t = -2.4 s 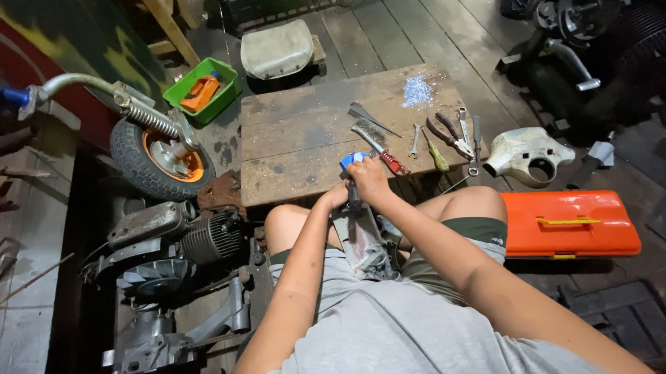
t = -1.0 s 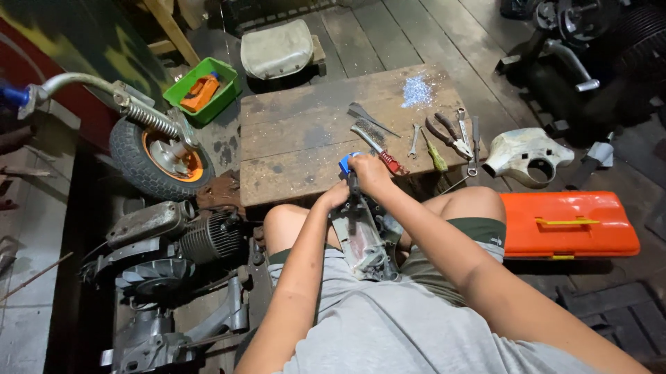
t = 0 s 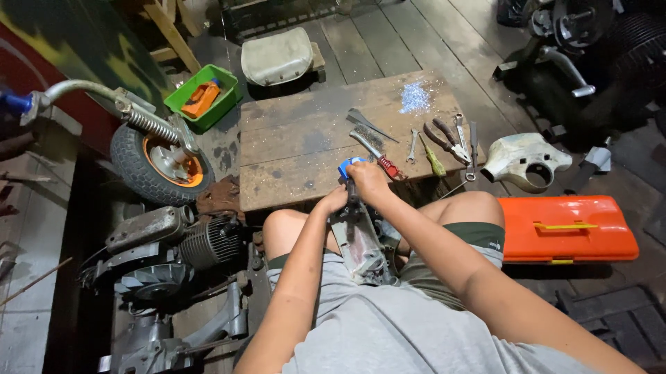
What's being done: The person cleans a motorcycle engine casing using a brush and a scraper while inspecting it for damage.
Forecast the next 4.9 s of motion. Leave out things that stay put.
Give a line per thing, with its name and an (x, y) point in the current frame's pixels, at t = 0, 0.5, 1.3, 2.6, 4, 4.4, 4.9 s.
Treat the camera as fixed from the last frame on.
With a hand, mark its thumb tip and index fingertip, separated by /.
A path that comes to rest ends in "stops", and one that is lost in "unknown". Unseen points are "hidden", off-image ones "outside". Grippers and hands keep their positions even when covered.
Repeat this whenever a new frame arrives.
dark-handled scraper: (351, 190) (349, 185) (349, 185) (350, 193) (352, 188) (352, 186) (364, 193)

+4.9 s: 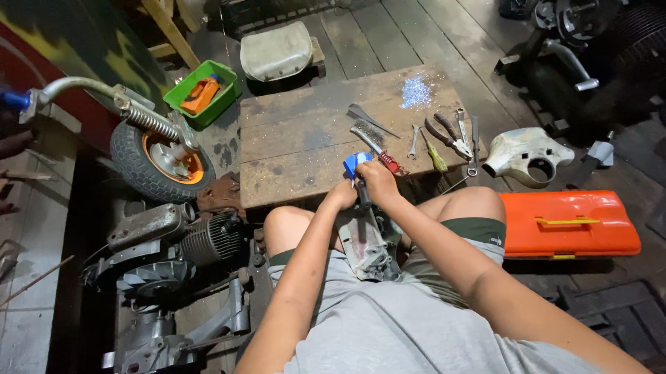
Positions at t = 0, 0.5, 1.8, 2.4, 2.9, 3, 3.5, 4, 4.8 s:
dark-handled scraper: (362, 191) (356, 181) (351, 178) (352, 177) (351, 176) (352, 176) (354, 177) (354, 177) (350, 180)
left hand: (360, 187)/(355, 187) (351, 195)/(347, 194) (347, 197)/(343, 197) (351, 195)/(346, 198) (353, 194)/(347, 197) (350, 193)/(345, 198) (353, 190)/(346, 195) (350, 195)/(344, 198) (350, 196)/(344, 199)
right hand: (356, 180)/(360, 175) (349, 173)/(352, 171) (348, 173)/(348, 169) stops

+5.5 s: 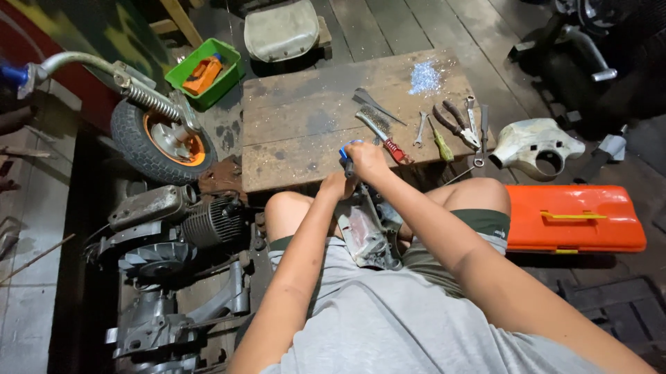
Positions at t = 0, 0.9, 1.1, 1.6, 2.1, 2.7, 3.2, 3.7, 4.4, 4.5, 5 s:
dark-handled scraper: (349, 168) (351, 171) (348, 168) (352, 169) (348, 172) (372, 150) (361, 151) (362, 158) (357, 152) (353, 154) (360, 153)
right hand: (350, 155)/(349, 158) (352, 158)/(352, 162) (350, 155)/(350, 158) (352, 154)/(352, 158) (350, 155)/(348, 157) (372, 155)/(372, 154) (353, 150)/(359, 146) (350, 158)/(357, 159) (348, 152)/(352, 151) (345, 155)/(349, 155) (348, 150)/(351, 150)

